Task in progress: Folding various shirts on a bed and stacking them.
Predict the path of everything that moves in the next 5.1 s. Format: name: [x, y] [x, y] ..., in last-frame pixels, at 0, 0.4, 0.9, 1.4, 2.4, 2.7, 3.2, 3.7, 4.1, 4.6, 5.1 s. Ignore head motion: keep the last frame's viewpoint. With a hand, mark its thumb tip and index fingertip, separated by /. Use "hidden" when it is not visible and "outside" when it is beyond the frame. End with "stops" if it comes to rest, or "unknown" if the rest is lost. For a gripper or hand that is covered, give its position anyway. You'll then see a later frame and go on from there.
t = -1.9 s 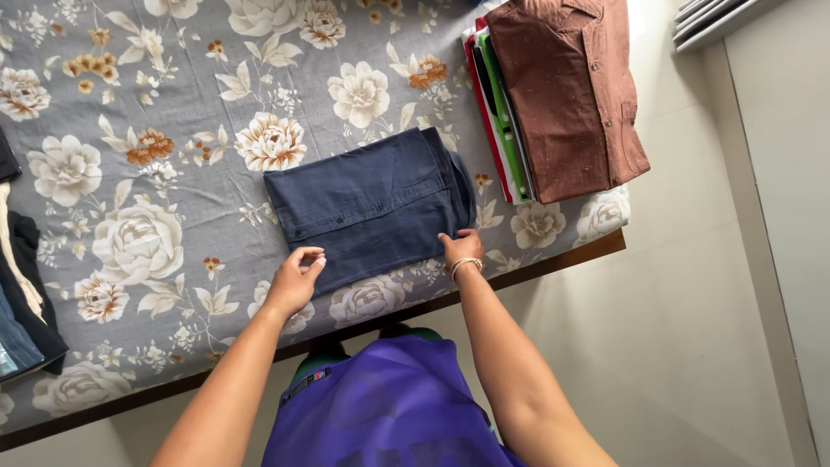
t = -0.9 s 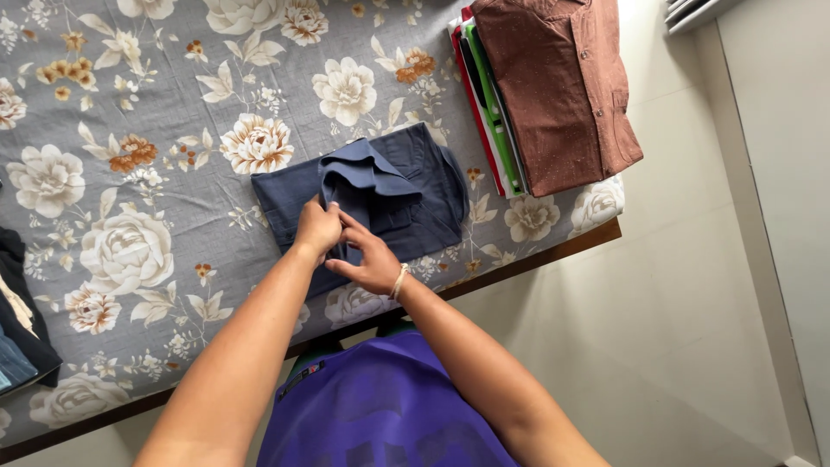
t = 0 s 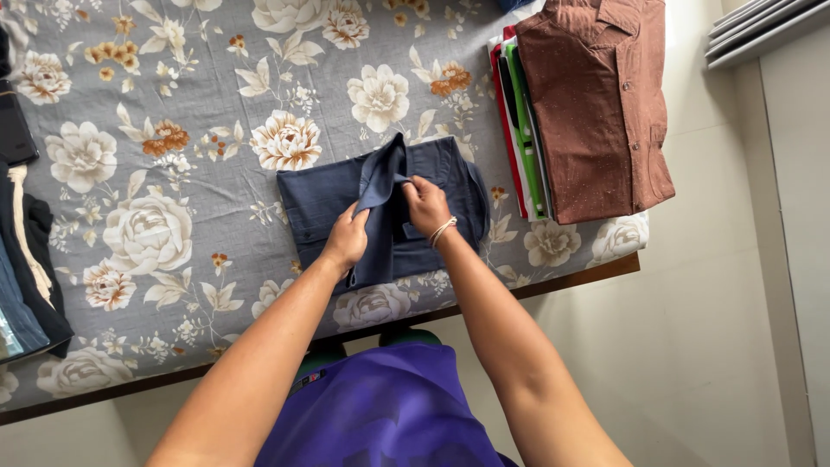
navy blue button-up shirt: [383, 218] [372, 220] [273, 255] [275, 253] [265, 237] [262, 238] [272, 240] [271, 239] [266, 240] [264, 241] [258, 239]
left hand: [365, 209]/[371, 202] [302, 211]/[292, 200] [73, 274]/[73, 258] [183, 299]/[168, 269] [171, 248]/[203, 234] [110, 255]/[157, 255] [209, 292]/[207, 249] [200, 271]/[203, 250] [168, 241]/[169, 228] [163, 279]/[166, 266] [106, 219]/[99, 197]
right hand: [407, 182]/[406, 185] [302, 248]/[299, 234] [308, 284]/[309, 274] [367, 261]/[380, 239] [193, 280]/[200, 260] [251, 288]/[261, 277] [338, 251]/[336, 226] [350, 206]/[346, 201] [337, 173]/[341, 168] [384, 211]/[370, 186] [397, 159]/[400, 155]

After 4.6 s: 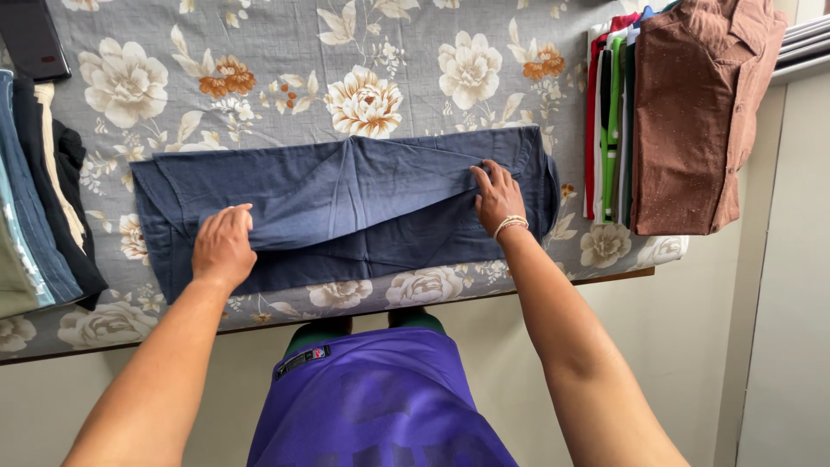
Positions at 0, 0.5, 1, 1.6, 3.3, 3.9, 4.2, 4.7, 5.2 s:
navy blue button-up shirt: [355, 210] [361, 210] [355, 212] [356, 216] [360, 203] [359, 207] [358, 204] [350, 160] [353, 170]
left hand: [240, 236]/[248, 223] [207, 167]/[208, 143] [254, 296]/[253, 274] [232, 281]/[235, 256] outside [332, 240]/[331, 193] [301, 203]/[307, 195] [232, 59]/[224, 48] [156, 154]/[102, 131]
right hand: [480, 196]/[473, 168] [506, 144]/[509, 141] [495, 187]/[499, 180] [492, 193]/[492, 192] [496, 158]/[506, 137] [475, 157]/[490, 137] [480, 130]/[489, 127] [495, 16]/[505, 15] [527, 127]/[548, 110]

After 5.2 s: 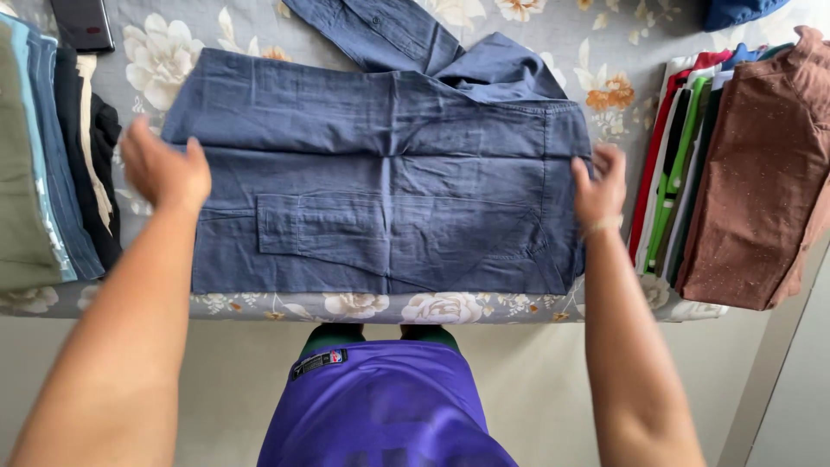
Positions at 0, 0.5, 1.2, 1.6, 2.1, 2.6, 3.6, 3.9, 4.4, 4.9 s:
navy blue button-up shirt: [386, 179] [380, 176] [384, 203] [380, 205] [387, 210] [389, 208] [382, 247] stops
left hand: [192, 144]/[141, 117] [211, 265]/[200, 266] [208, 295]/[195, 287] [201, 299]/[175, 296] [288, 190]/[285, 166] [329, 119]/[332, 108] [253, 238]/[258, 230] [235, 238]/[237, 232] [219, 266]/[217, 261] [213, 266]/[208, 254]
right hand: [575, 162]/[601, 147] [551, 259]/[563, 261] [549, 289]/[559, 291] [546, 285]/[583, 292] [505, 197]/[536, 171] [499, 106]/[512, 80] [530, 200]/[545, 168] [557, 196]/[575, 171] [573, 227]/[575, 226] [517, 240]/[525, 237]

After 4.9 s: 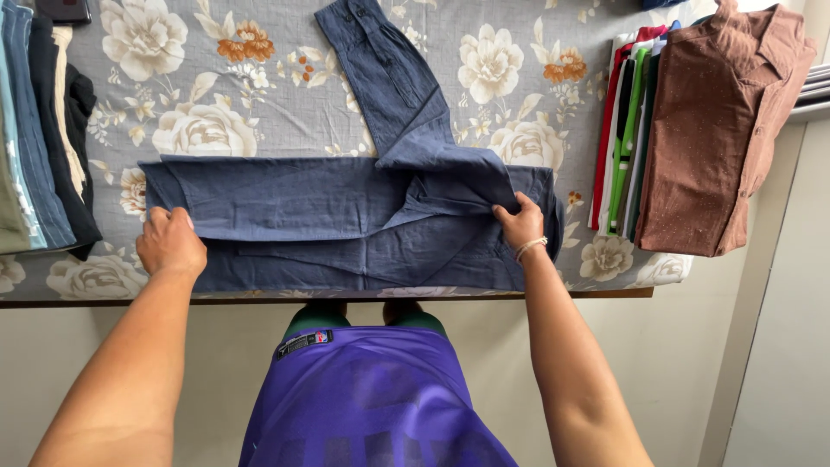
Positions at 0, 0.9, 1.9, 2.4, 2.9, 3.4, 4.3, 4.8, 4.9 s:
navy blue button-up shirt: [363, 223] [363, 219] [380, 212] [376, 213] [368, 215] stops
left hand: [190, 236]/[185, 225] [345, 222]/[345, 202] [417, 121]/[422, 117] [338, 157]/[341, 154] [369, 243]/[357, 222] [327, 245]/[318, 230] [309, 233]/[301, 226] [287, 237]/[278, 231] [288, 228]/[279, 214]
right hand: [495, 204]/[503, 203] [474, 156]/[504, 148] [469, 225]/[465, 210] [467, 227]/[472, 216] [457, 189]/[463, 170] [437, 177]/[440, 174] [438, 177]/[443, 174] [406, 173]/[419, 164] [405, 165]/[411, 163]

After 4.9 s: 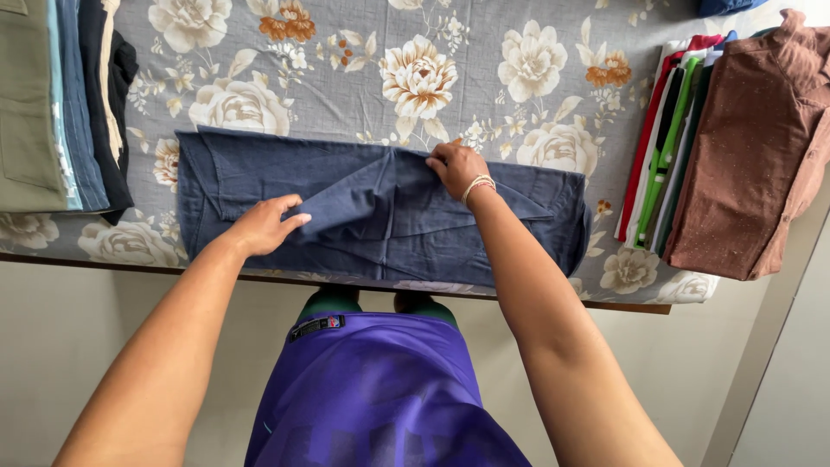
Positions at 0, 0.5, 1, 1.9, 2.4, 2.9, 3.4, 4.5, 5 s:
left hand: [308, 219]/[300, 205] [290, 220]/[274, 212] [234, 189]/[221, 190] [248, 206]/[235, 203] [241, 218]/[232, 214] [232, 222]/[225, 220] [250, 231]/[229, 220] [222, 206]/[176, 202] [223, 201]/[209, 189]
right hand: [429, 164]/[435, 162] [449, 167]/[462, 159] [493, 192]/[502, 191] [424, 192]/[439, 157] [419, 168]/[425, 164] [409, 168]/[412, 165] [438, 232]/[440, 197] [345, 239]/[353, 196] [335, 248]/[347, 209]

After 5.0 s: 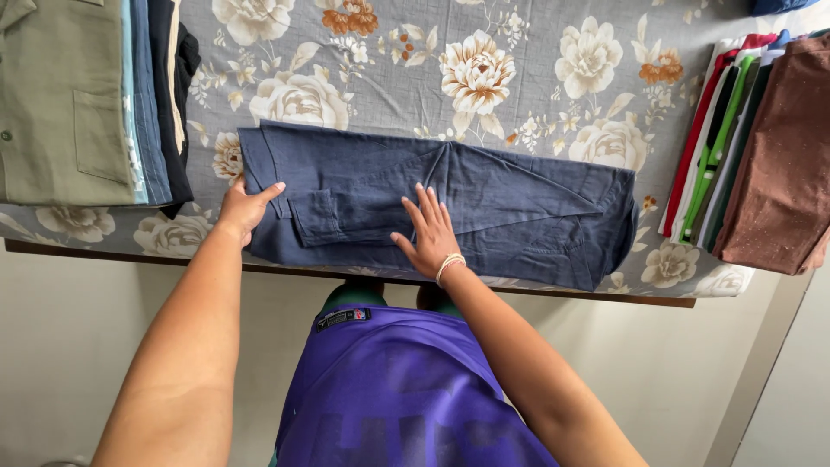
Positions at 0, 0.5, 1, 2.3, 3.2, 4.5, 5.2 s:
navy blue button-up shirt: [436, 208] [477, 212] [563, 228] [531, 201] [531, 202] [642, 254] [670, 292]
left hand: [282, 187]/[266, 174] [389, 189]/[386, 170] [575, 210]/[561, 182] [450, 205]/[431, 183] [446, 207]/[431, 176] [666, 392]/[696, 364] [617, 352]/[614, 331]
right hand: [394, 235]/[406, 197] [361, 284]/[393, 194] [550, 248]/[589, 204] [604, 245]/[602, 241] [637, 222]/[649, 217] [659, 195]/[645, 183] [748, 281]/[724, 247]

